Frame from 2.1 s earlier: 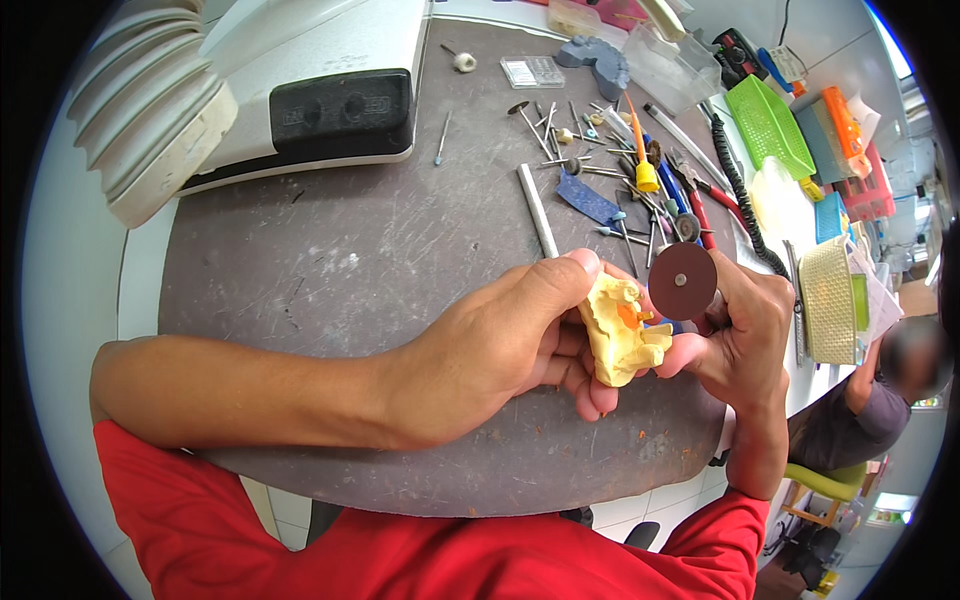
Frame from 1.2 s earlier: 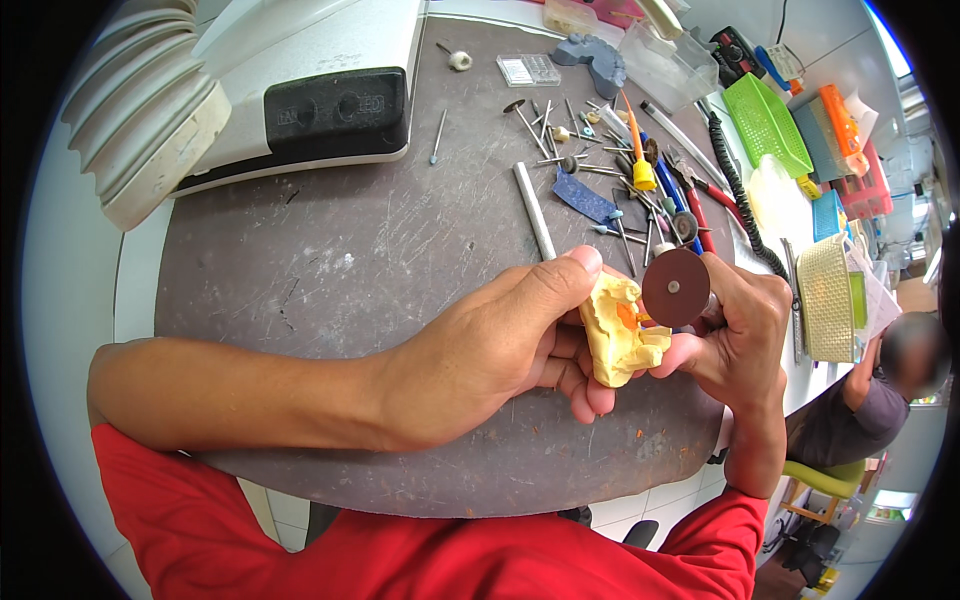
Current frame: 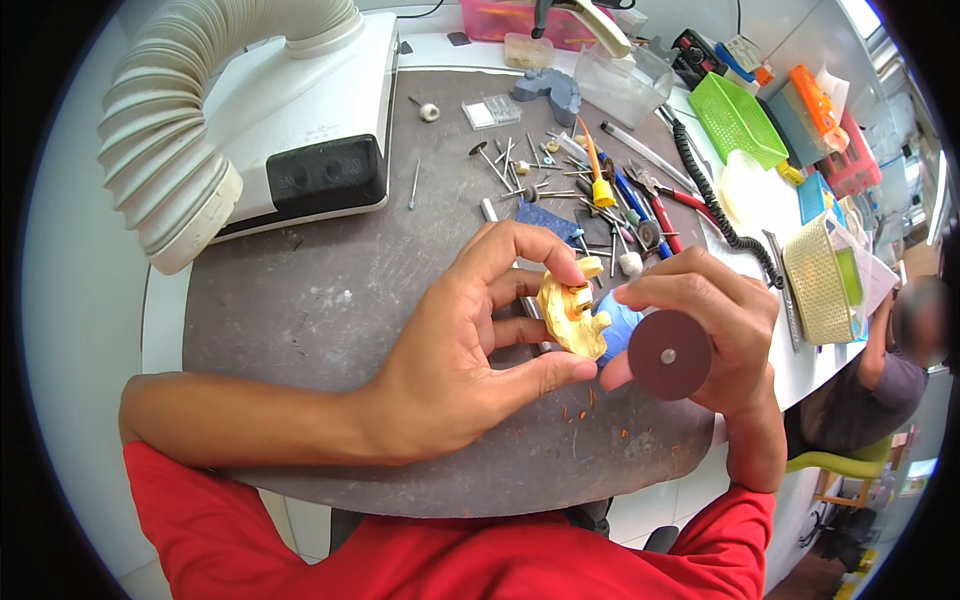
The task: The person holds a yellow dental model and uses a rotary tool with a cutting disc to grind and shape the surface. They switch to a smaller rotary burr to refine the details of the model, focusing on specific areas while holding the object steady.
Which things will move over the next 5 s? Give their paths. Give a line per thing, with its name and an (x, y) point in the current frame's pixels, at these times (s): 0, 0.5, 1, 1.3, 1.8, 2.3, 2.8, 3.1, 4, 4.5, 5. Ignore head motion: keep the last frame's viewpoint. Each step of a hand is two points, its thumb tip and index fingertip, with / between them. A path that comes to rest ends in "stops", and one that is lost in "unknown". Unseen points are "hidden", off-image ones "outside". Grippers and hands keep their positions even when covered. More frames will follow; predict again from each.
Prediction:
yellow dental model: (571, 313) (573, 279) (565, 317) (568, 310) (574, 298) (573, 308) (570, 311) (567, 311) (565, 308) (565, 307) (569, 296)
rotary handpiece with cutting disc: (690, 358) (687, 344) (684, 314) (683, 312) (689, 299) (677, 306) stops
left hand: (581, 377)/(579, 271) (586, 316)/(561, 231) (583, 376)/(553, 262) (584, 370)/(551, 252) (580, 345)/(554, 249) (581, 356)/(557, 268) (581, 364)/(560, 275) (581, 367)/(557, 275) (585, 362)/(555, 274) (580, 358)/(556, 273) (585, 345)/(562, 251)
right hand: (611, 352)/(635, 294) (628, 338)/(627, 291) (599, 365)/(682, 313) (599, 350)/(677, 312) (606, 333)/(677, 298) (596, 366)/(681, 313) (595, 370)/(679, 317) (594, 367)/(678, 316) (593, 368)/(676, 317) (594, 365)/(676, 316) (593, 358)/(678, 313)

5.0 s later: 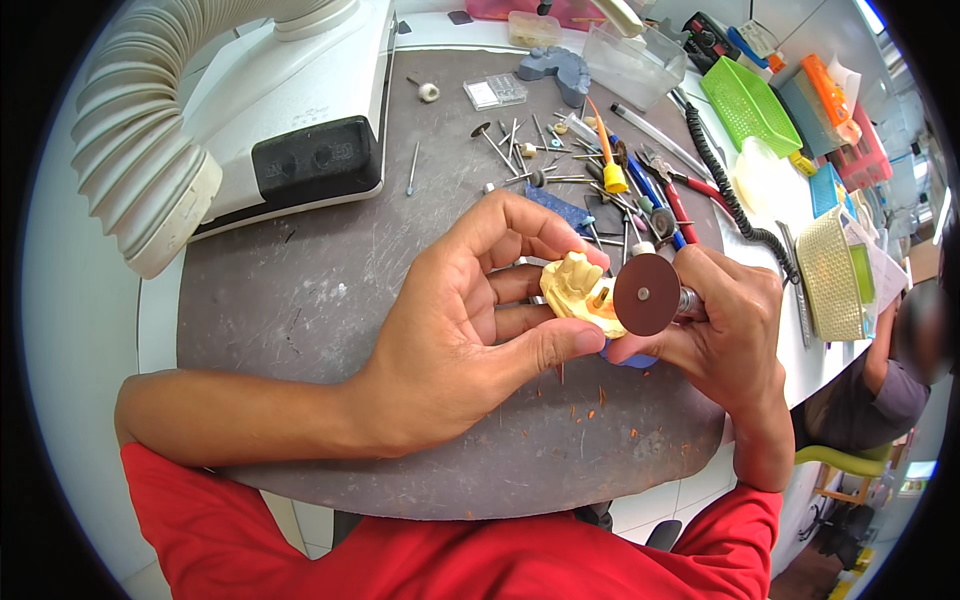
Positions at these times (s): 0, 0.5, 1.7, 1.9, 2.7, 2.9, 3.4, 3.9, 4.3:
yellow dental model: (581, 294) (578, 294) (596, 276) (599, 274) (602, 279) (601, 280) (610, 264) (603, 275) (605, 275)
rotary handpiece with cutting disc: (686, 301) (683, 303) (722, 300) (713, 320) (702, 355) (702, 358) (710, 337) (723, 338) (718, 319)
left hand: (597, 347)/(572, 243) (591, 349)/(574, 247) (589, 309)/(587, 219) (586, 297)/(585, 215) (584, 290)/(595, 226) (583, 291)/(594, 227) (581, 285)/(585, 216) (579, 332)/(592, 231) (583, 326)/(587, 233)
right hand: (603, 356)/(693, 310) (605, 360)/(692, 311) (630, 310)/(679, 264) (633, 322)/(663, 268) (621, 338)/(655, 288) (622, 338)/(655, 289) (650, 302)/(666, 250) (659, 298)/(674, 261) (631, 323)/(694, 283)

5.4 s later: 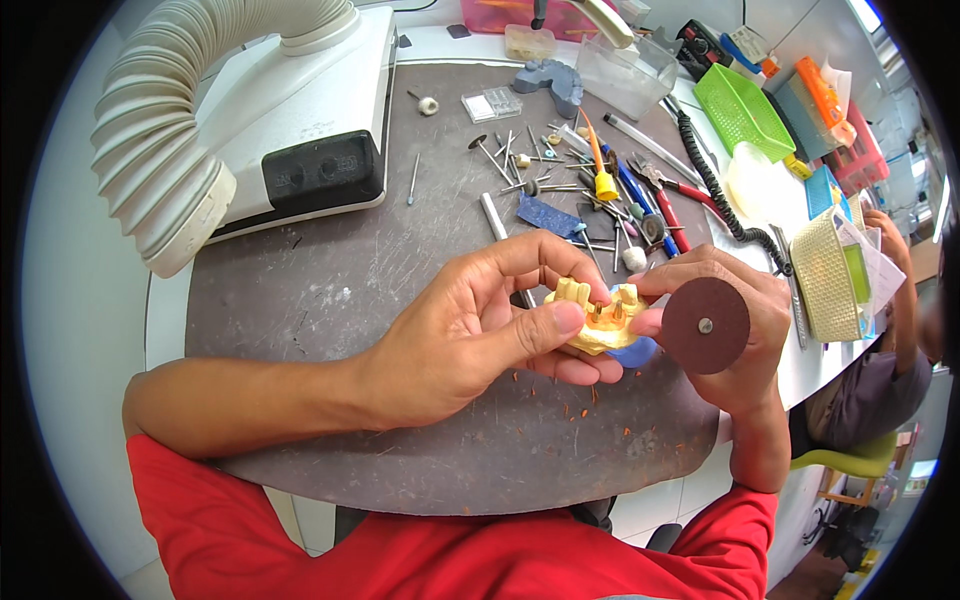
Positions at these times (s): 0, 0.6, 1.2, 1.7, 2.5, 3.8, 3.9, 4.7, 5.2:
rotary handpiece with cutting disc: (717, 328) (722, 313) (686, 312) stops
left hand: (580, 302)/(603, 291) (590, 318)/(591, 285) (599, 362)/(580, 318) (595, 367)/(574, 321) (592, 364)/(577, 322) (592, 359)/(577, 320) stops
right hand: (635, 320)/(653, 291) (619, 356)/(687, 301) (610, 398)/(657, 297) (599, 383)/(666, 313) (599, 382)/(667, 315) (600, 383)/(674, 315) stops

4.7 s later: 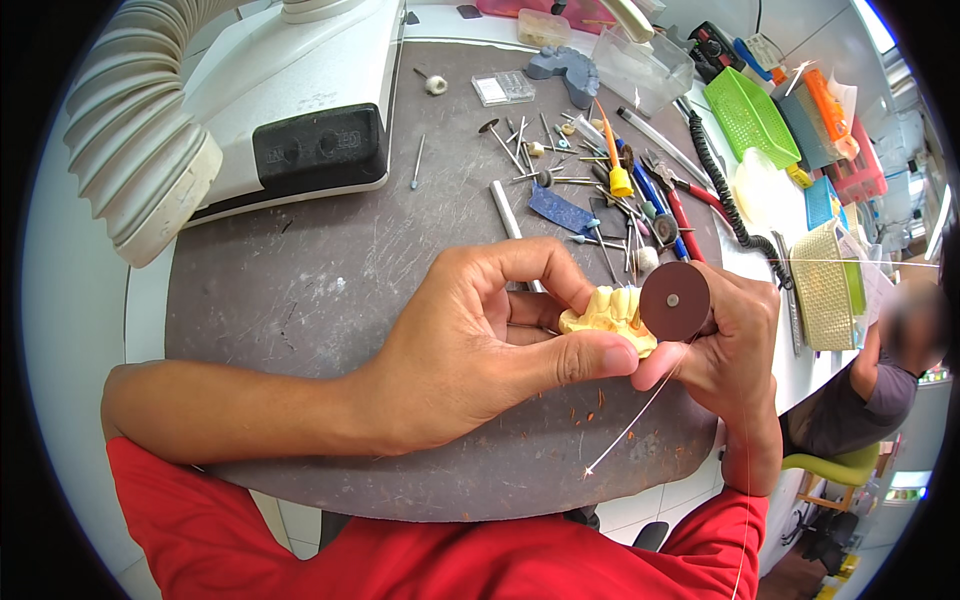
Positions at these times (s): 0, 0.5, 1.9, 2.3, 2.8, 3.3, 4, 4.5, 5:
yellow dental model: (607, 319) (606, 319) (621, 301) (599, 296) (591, 315) (575, 321) (588, 334) stops
rotary handpiece with cutting disc: (698, 318) (695, 319) (718, 310) (746, 305) (720, 347) (728, 307) (689, 337) (687, 343) (686, 346)
left hand: (616, 368)/(600, 326) (617, 365)/(600, 329) (596, 304)/(607, 246) (575, 251)/(603, 235) (585, 241)/(625, 267) (561, 206)/(634, 322) (577, 241)/(610, 343) (594, 244)/(608, 359) (591, 249)/(602, 366)
right hand: (611, 388)/(686, 315) (609, 392)/(685, 315) (619, 352)/(700, 309) (637, 337)/(708, 286) (649, 324)/(656, 281) (623, 377)/(686, 300) (593, 394)/(677, 335) stops

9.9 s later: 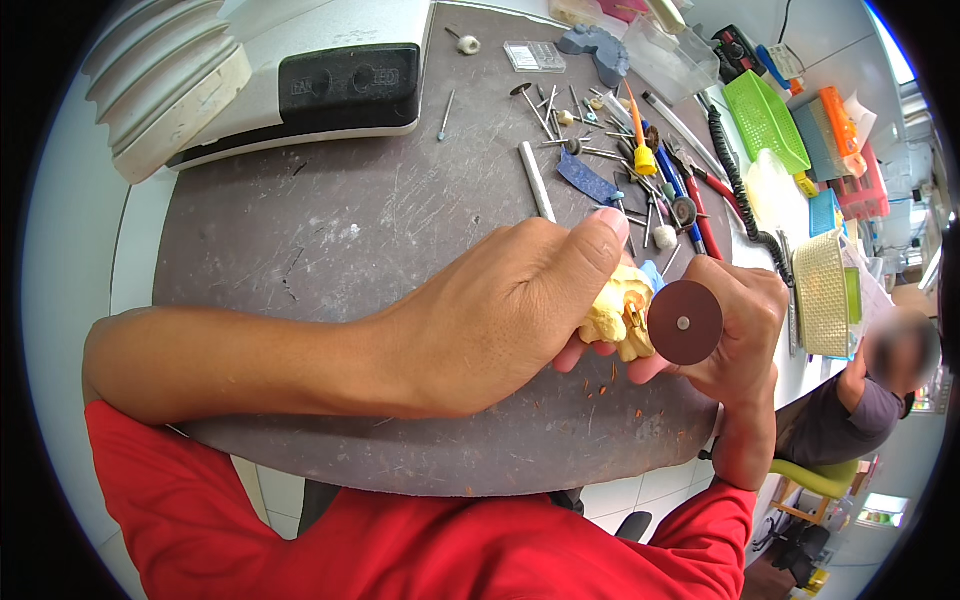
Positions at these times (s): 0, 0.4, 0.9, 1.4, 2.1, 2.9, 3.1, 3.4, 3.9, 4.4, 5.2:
yellow dental model: (618, 310) (615, 311) (631, 289) (649, 265) (632, 283) (596, 227) (563, 183) (525, 168) (516, 175) stops
rotary handpiece with cutting disc: (705, 327) (700, 331) (740, 300) (734, 290) (724, 293) (756, 235) (770, 197) (779, 198) (847, 287) (781, 314) (754, 299)
left hand: (626, 217)/(615, 344) (631, 213)/(621, 347) (641, 223)/(653, 254) (655, 259)/(653, 205) (638, 353)/(633, 231) (610, 286)/(607, 193) (558, 226)/(579, 172) (523, 215)/(540, 142) (764, 397)/(787, 317) (747, 421)/(747, 378) (761, 399)/(739, 369)
right hand: (610, 367)/(688, 318) (608, 368)/(685, 321) (643, 319)/(713, 288) (651, 318)/(707, 278) (640, 314)/(712, 292) (714, 228)/(743, 230) (760, 214)/(765, 201) (777, 201)/(770, 177) (875, 295)/(824, 218) (782, 361)/(771, 323) (771, 192)/(744, 199)

